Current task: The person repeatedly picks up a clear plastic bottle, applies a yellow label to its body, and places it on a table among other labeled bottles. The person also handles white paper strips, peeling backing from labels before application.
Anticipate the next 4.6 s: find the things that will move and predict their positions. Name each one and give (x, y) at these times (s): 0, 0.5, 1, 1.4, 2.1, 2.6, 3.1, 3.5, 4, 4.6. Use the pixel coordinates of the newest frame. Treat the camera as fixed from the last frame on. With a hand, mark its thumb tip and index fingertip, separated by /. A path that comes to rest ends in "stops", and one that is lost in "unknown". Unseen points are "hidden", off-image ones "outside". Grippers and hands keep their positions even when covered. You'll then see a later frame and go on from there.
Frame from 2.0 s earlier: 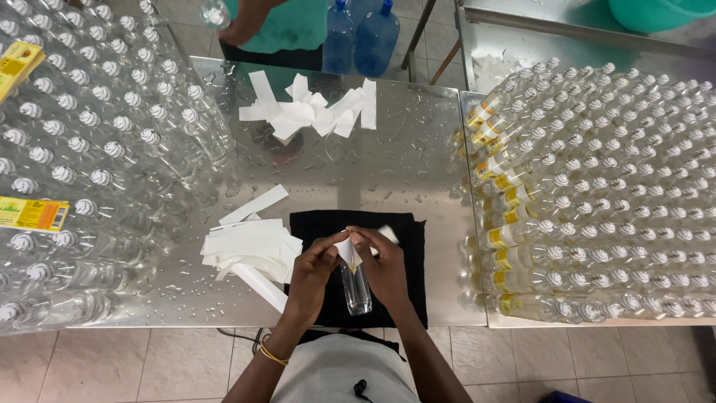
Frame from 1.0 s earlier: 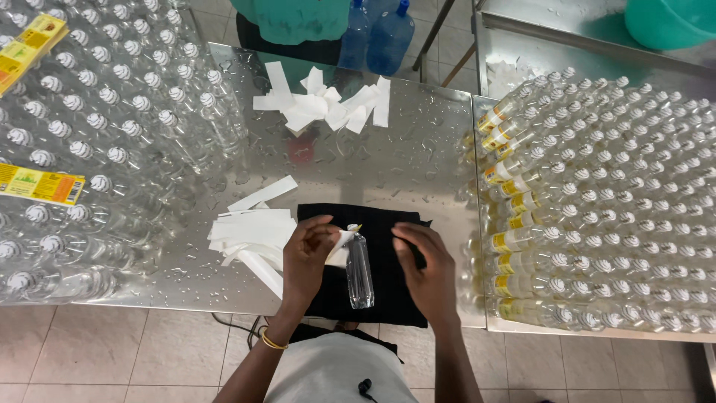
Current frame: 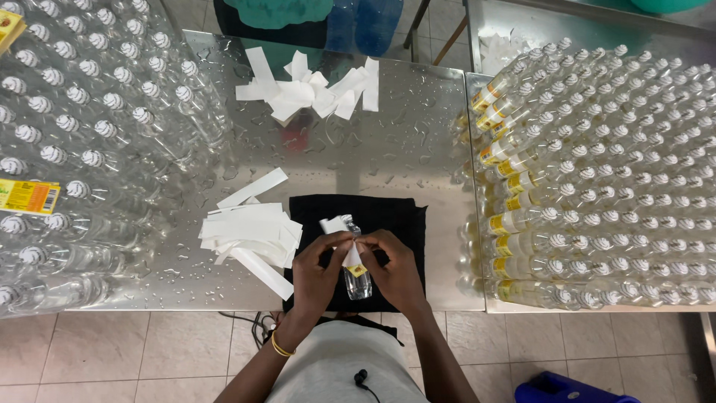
yellow bottle label: (354, 260) (355, 234) (357, 238) (368, 232) (339, 221) (352, 246) (359, 272) (355, 277) stops
white backing strip: (350, 255) (313, 236) (330, 238) (331, 240) (212, 224) stops
left hand: (350, 244)/(350, 233) (283, 226)/(284, 216) (346, 262)/(327, 216) (315, 248)/(322, 222) (312, 235)/(340, 234) (332, 249)/(334, 257) (345, 275)/(344, 282) stops
right hand: (360, 244)/(353, 238) (386, 232)/(378, 232) (382, 229)/(374, 231) (406, 228)/(399, 227) (365, 259)/(357, 252) (408, 256)/(406, 238) (384, 268)/(381, 270) (379, 270)/(377, 273) stops

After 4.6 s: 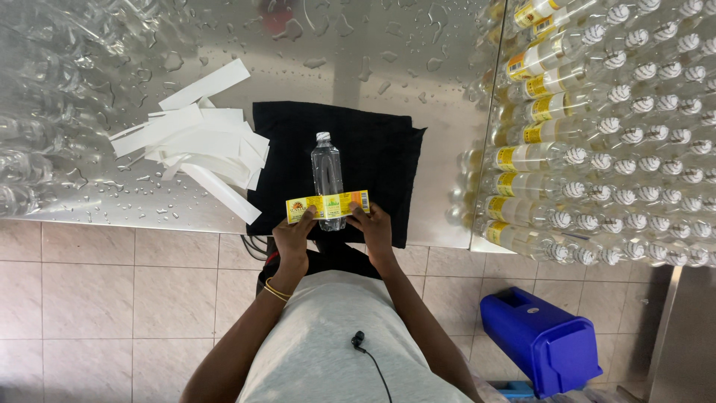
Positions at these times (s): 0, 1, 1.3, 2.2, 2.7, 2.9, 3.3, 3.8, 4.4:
clear plastic bottle: (328, 181) (305, 181) (314, 188) (382, 183) (409, 199) (440, 181) (540, 117) hidden hidden
yellow bottle label: (328, 206) (339, 197) (338, 210) (346, 183) (377, 200) (412, 184) (520, 126) hidden hidden
left hand: (317, 206)/(312, 213) (310, 173)/(293, 164) (317, 182)/(300, 166) (367, 218)/(343, 174) (385, 202)/(382, 178) (425, 205)/(409, 158) (344, 199)/(314, 152) (254, 136)/(306, 105) (22, 182)/(8, 138)
right hand: (350, 203)/(352, 204) (327, 230)/(351, 199) (319, 222)/(349, 182) (386, 186)/(437, 154) (409, 226)/(440, 178) (444, 208)/(462, 165) (530, 118)/(559, 97) (290, 221)/(284, 155) (47, 73)/(20, 39)

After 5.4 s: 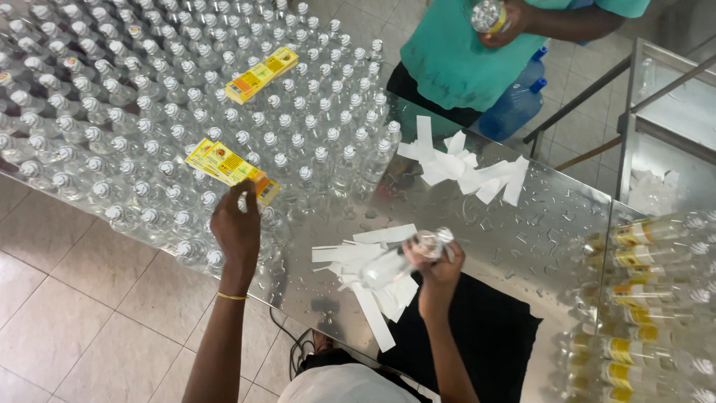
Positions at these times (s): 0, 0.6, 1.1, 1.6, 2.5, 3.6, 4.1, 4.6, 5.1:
clear plastic bottle: (401, 261) (473, 350) stops
yellow bottle label: (237, 172) (449, 263) (527, 318) (513, 328) (490, 312) (513, 338) (523, 362) (513, 319) (492, 309)
white backing strip: hidden (449, 263) (522, 313) (508, 326) (474, 295) (492, 329) (507, 355) (405, 274) (357, 257)
left hand: (253, 191)/(254, 185) (413, 259)/(410, 237) (499, 314)/(500, 305) (505, 325)/(508, 323) (450, 287)/(452, 286) (463, 329)/(471, 319) (509, 349)/(515, 337) (374, 261)/(378, 258) (449, 304)/(462, 312)
right hand: (414, 260)/(446, 241) (468, 319)/(486, 310) (518, 326)/(531, 310) (510, 341)/(509, 318) (528, 359)/(516, 356) (535, 338)/(522, 332) (518, 349)/(511, 346) (568, 342)/(554, 338) (505, 359)/(501, 351)

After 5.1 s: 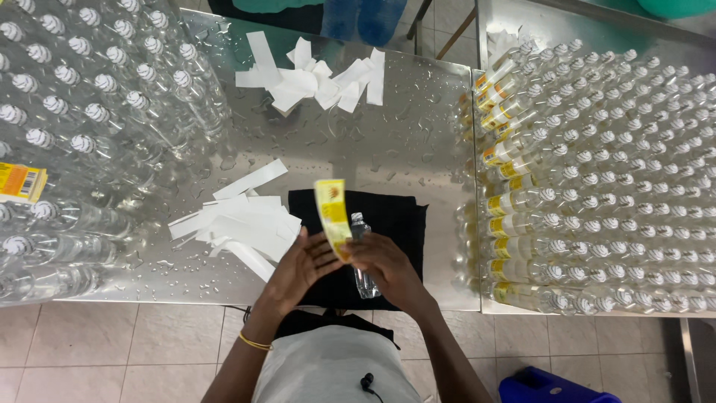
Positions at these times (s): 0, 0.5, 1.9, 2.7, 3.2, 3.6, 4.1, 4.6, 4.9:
clear plastic bottle: (365, 260) (365, 260) (365, 260) (363, 247) (351, 250) (345, 249) (372, 238) (414, 248) (434, 241)
yellow bottle label: (333, 218) (356, 251) (365, 276) (371, 271) (376, 263) (366, 273) (355, 252) (382, 253) (408, 247)
left hand: (301, 229)/(328, 230) (358, 253)/(348, 236) (357, 278)/(348, 285) (364, 276)/(351, 279) (356, 242)/(337, 232) (355, 249)/(336, 229) (385, 256)/(349, 200) (386, 262)/(382, 229) (413, 261)/(409, 231)
right hand: (357, 261)/(351, 255) (412, 266)/(413, 247) (381, 278)/(380, 275) (370, 285)/(389, 267) (368, 291)/(389, 257) (376, 265)/(375, 242) (356, 246)/(408, 197) (419, 246)/(447, 226) (439, 254)/(450, 221)

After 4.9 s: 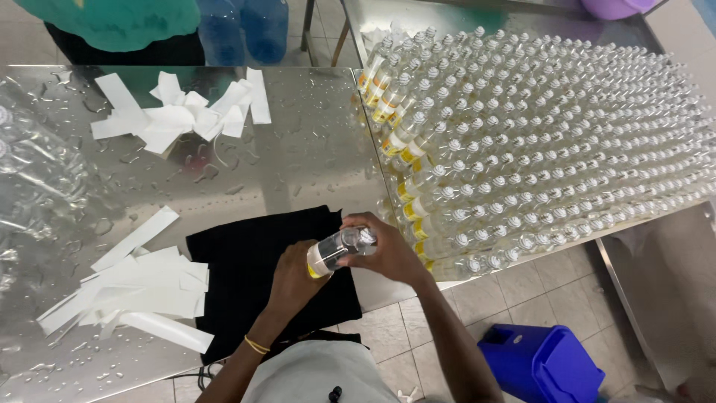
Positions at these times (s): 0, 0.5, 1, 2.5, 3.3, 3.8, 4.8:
clear plastic bottle: (340, 249) (405, 136) hidden hidden hidden hidden hidden
yellow bottle label: (317, 262) (393, 143) hidden hidden hidden hidden hidden
clear plastic bottle: hidden hidden hidden (153, 255) (276, 283) stops
yellow bottle label: hidden hidden hidden outside (223, 233) (247, 246) (193, 276)
white backing strip: hidden hidden hidden hidden (224, 232) (244, 243) (194, 276)
left hand: (331, 273)/(319, 244) (274, 282)/(230, 256) (181, 298)/(190, 272) outside (185, 249)/(176, 233) (228, 254)/(224, 240) (174, 257)/(159, 235)
right hand: (339, 262)/(345, 225) (401, 153)/(413, 138) (312, 192)/(313, 172) (167, 233)/(194, 204) (261, 243)/(263, 222) (239, 261)/(245, 230) (256, 245)/(254, 228)

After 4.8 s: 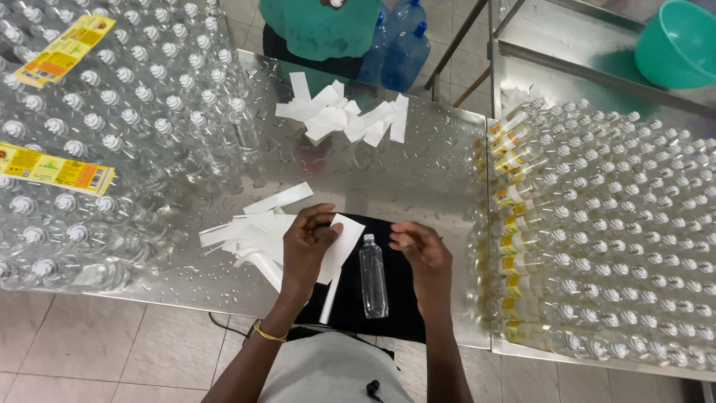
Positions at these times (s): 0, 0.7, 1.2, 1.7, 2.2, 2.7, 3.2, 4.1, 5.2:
yellow bottle label: (341, 246) (384, 245) (372, 245) (382, 242) (402, 236) (377, 239) (388, 270) (375, 294) (372, 298)
white backing strip: (341, 246) (380, 251) (348, 237) (359, 237) (306, 227) (254, 227) stops
left hand: (335, 226)/(329, 205) (377, 258)/(381, 243) (321, 235)/(331, 235) (342, 235)/(352, 231) (268, 219)/(277, 225) (329, 235)/(354, 245) (374, 271)/(373, 271) (372, 299)/(364, 306) (367, 302)/(357, 309)
right hand: (399, 240)/(399, 226) (383, 254)/(391, 249) (400, 247)/(401, 238) (402, 245)/(401, 231) (448, 250)/(452, 241) (402, 267)/(397, 253) (436, 288)/(432, 276) (392, 300)/(392, 298) (388, 303)/(389, 302)

